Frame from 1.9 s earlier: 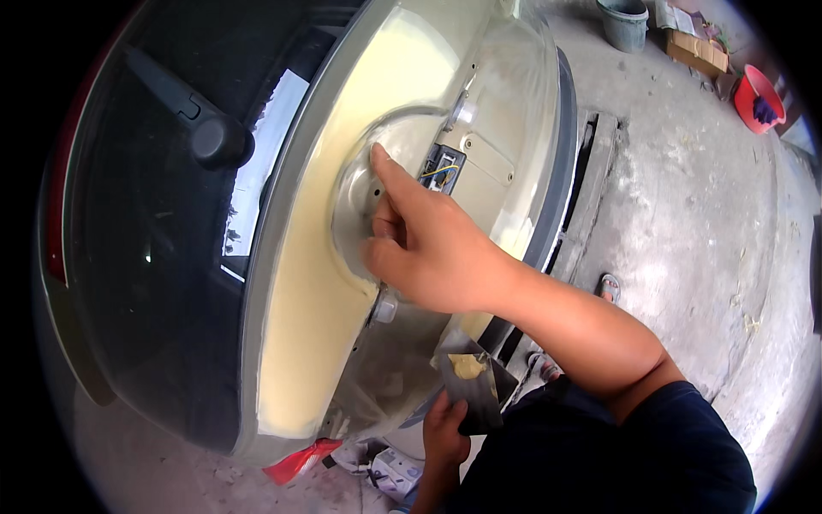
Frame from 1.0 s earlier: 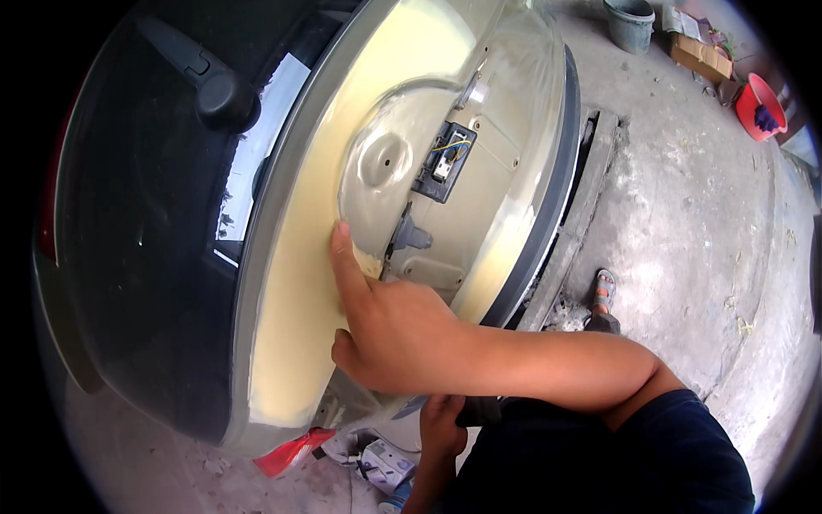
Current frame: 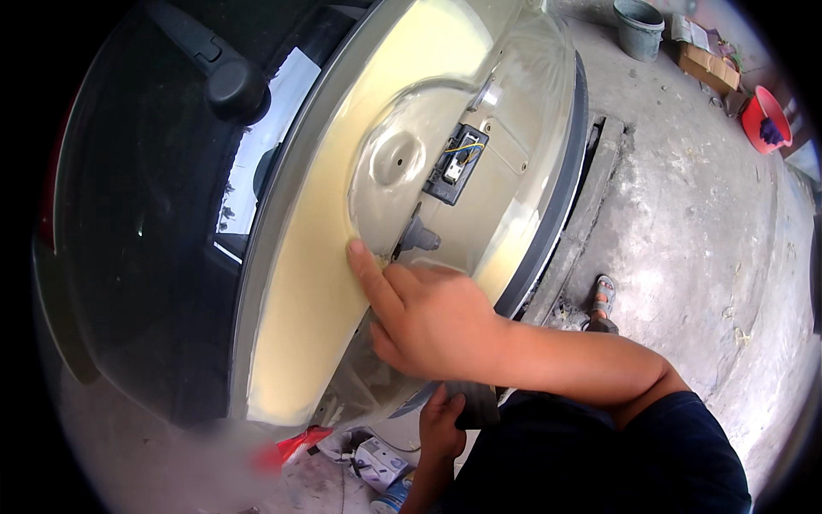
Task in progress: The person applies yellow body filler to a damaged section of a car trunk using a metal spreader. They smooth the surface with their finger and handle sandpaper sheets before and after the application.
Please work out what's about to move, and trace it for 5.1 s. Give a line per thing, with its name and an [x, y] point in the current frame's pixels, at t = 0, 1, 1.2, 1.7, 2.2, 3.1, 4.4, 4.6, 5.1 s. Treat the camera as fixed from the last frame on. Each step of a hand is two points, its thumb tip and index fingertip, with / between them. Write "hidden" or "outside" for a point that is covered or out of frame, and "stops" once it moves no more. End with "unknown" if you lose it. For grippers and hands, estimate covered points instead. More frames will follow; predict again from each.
dark metal filler spreader: [474, 403] [473, 395] [475, 400] [468, 383] [475, 399] [471, 386] [474, 395] stops
right hand: [389, 322]/[363, 244] [392, 326]/[377, 290] [416, 346]/[399, 313] [364, 265]/[363, 188] [405, 358]/[393, 310] [349, 287]/[359, 212] [418, 331]/[414, 289] [416, 330]/[410, 295] [439, 342]/[435, 312]

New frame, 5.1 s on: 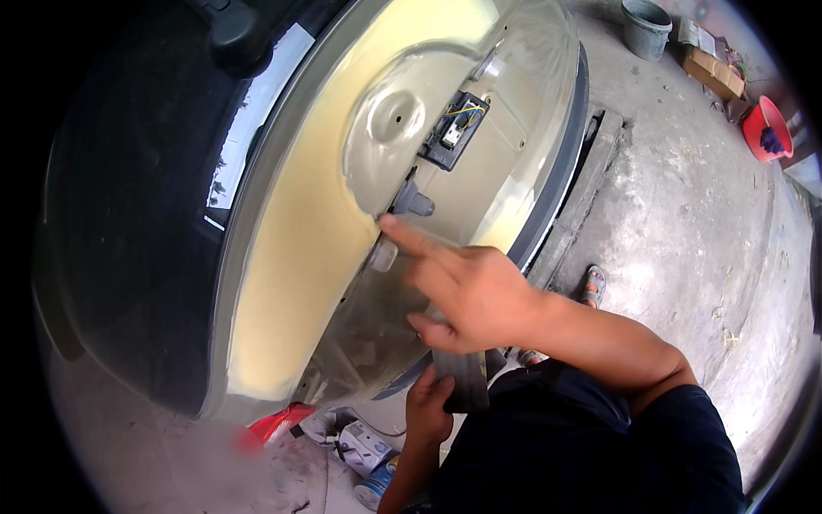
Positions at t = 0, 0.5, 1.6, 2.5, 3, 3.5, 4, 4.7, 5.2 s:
silver metal filler spreader: [493, 362] hidden hidden hidden hidden [449, 331] stops
right hand: [430, 312]/[427, 280] [413, 311]/[409, 288] [391, 311]/[387, 303] [379, 312]/[383, 299] [387, 319]/[384, 309] [396, 251]/[420, 260] [360, 213]/[397, 248] [370, 236]/[402, 270] [367, 233]/[401, 263]

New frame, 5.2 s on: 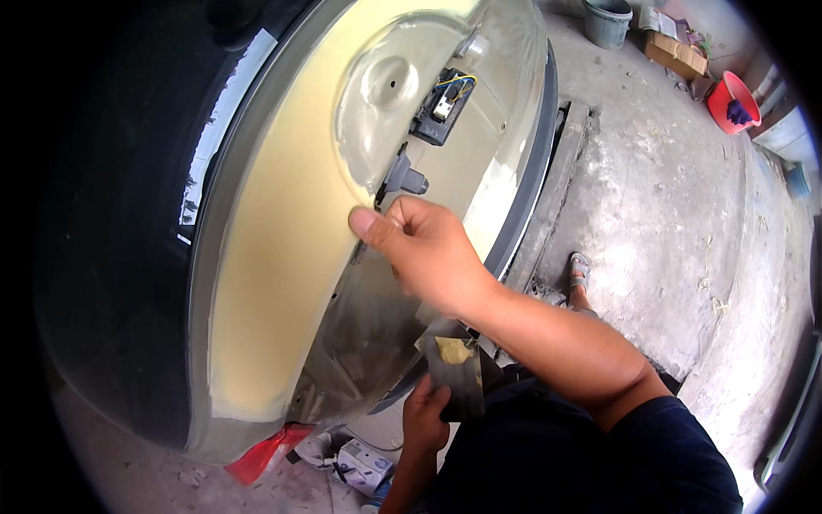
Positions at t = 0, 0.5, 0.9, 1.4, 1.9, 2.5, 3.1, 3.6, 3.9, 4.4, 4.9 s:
dark metal filler spreader: [457, 378] [457, 377] [460, 371] [467, 369] [467, 366] [460, 349] [458, 346] [461, 345] [462, 345] [470, 356] [463, 362]
silver metal filler spreader: [447, 332] [441, 331] [449, 321] [500, 360] [455, 316] [443, 289] [439, 285] [441, 284] [441, 288] [460, 309] [449, 312]
left hand: [447, 389]/[447, 364] [448, 389]/[448, 363] [452, 385]/[451, 358] [459, 381]/[460, 355] [459, 381]/[459, 355] [449, 364]/[447, 334] [448, 360]/[445, 329] [450, 358]/[447, 328] [452, 359]/[448, 332] [459, 372]/[454, 348] [455, 375]/[453, 351]
right hand: [358, 213]/[397, 246] [379, 237]/[407, 255] [373, 223]/[375, 178] [414, 267]/[404, 246] [418, 215]/[412, 183] [516, 321]/[485, 299] [512, 336]/[482, 309] [512, 344]/[486, 316] [514, 344]/[490, 321] [510, 276]/[463, 235] [405, 189]/[371, 124]

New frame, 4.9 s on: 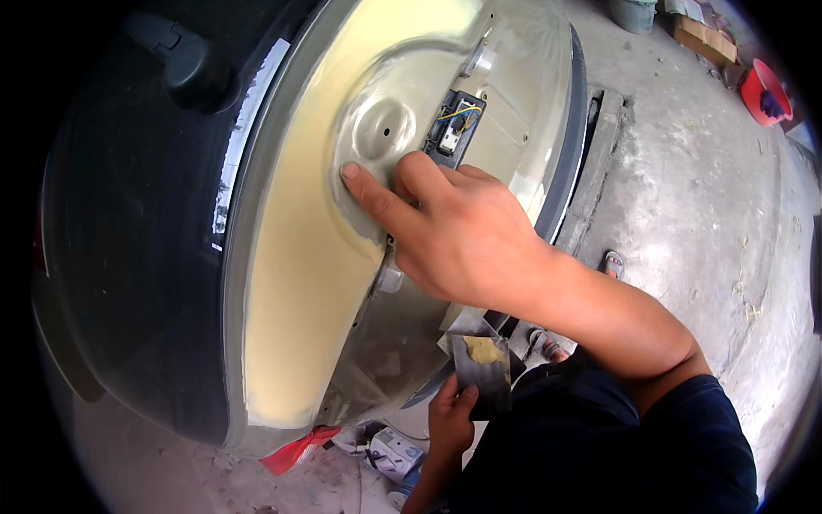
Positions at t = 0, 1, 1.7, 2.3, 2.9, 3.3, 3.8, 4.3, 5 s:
dark metal filler spreader: [483, 375] [486, 373] [485, 374] [486, 376] [490, 376] [491, 382] [492, 384] [489, 385] [489, 399]
silver metal filler spreader: [471, 326] [517, 364] [517, 365] [518, 365] [480, 331] [522, 370] [524, 373] [521, 378] [522, 388]
right hand: [412, 235]/[369, 176] [399, 255]/[344, 187] [391, 269]/[348, 187] [397, 277]/[343, 186] [395, 267]/[347, 171] [427, 311]/[370, 237] [460, 321]/[403, 269] [434, 320]/[417, 295] [431, 347]/[429, 332]

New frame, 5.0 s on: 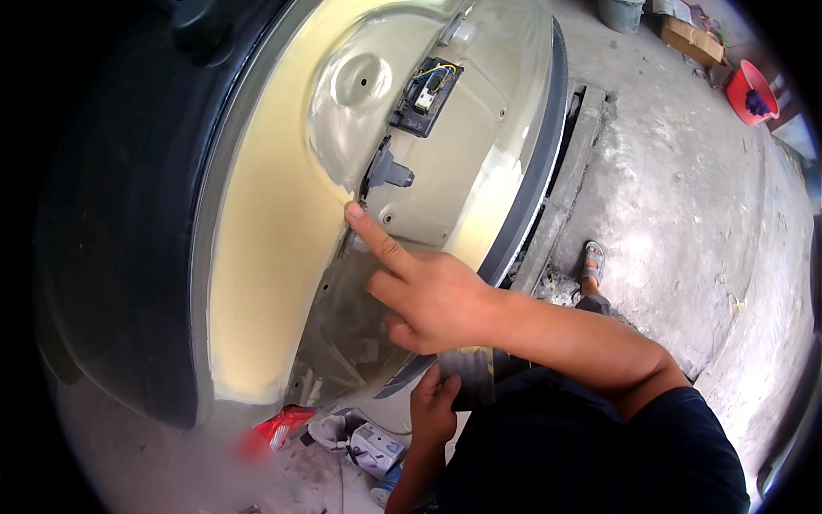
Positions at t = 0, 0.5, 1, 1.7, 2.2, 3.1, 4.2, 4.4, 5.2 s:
dark metal filler spreader: [467, 378] [456, 380] [448, 400] [449, 418] [450, 416] [451, 416] [456, 418] [459, 421] [465, 423]
silver metal filler spreader: [502, 366] [489, 374] [448, 357] [445, 377] [448, 375] [478, 415] [485, 410] [456, 379] [461, 381]
left hand: [455, 379]/[456, 353] [447, 392]/[447, 366] [438, 409]/[441, 388] [441, 429]/[444, 408] [443, 426]/[446, 406] [444, 427]/[448, 407] [448, 430]/[449, 408] [452, 432]/[453, 410] [457, 435]/[457, 413]
right hand: [404, 313]/[401, 295] [376, 306]/[368, 281] [374, 222]/[393, 213] [353, 185]/[372, 210] [346, 198]/[366, 225] [337, 289]/[352, 274] [361, 320]/[365, 307] [349, 280]/[351, 253] [467, 353]/[481, 347]

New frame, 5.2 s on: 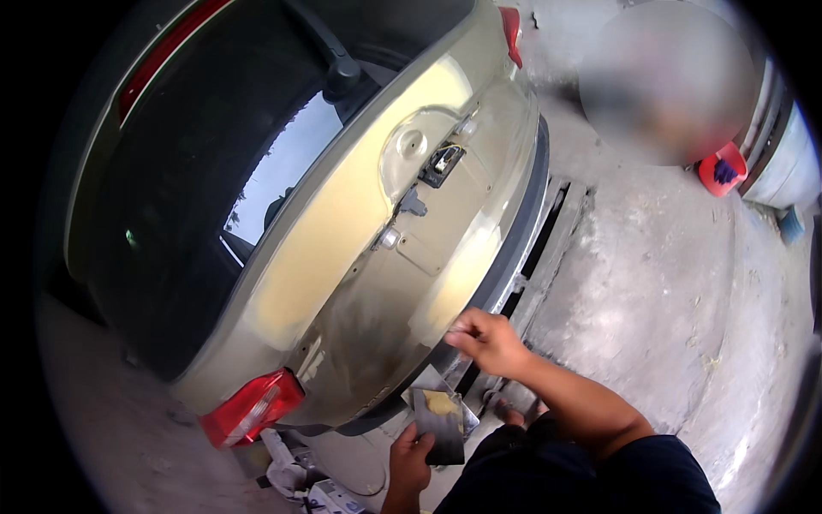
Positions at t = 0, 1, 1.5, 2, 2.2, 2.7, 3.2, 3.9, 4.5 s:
dark metal filler spreader: [439, 425] [490, 505] outside outside outside outside outside outside hidden
silver metal filler spreader: [439, 385] [532, 489] outside outside outside outside outside hidden hidden
left hand: [431, 436]/[432, 416] [473, 507]/[506, 494] outside outside outside outside outside outside unknown
right hand: [449, 337]/[460, 336] [558, 457]/[549, 442] outside outside outside outside outside unknown

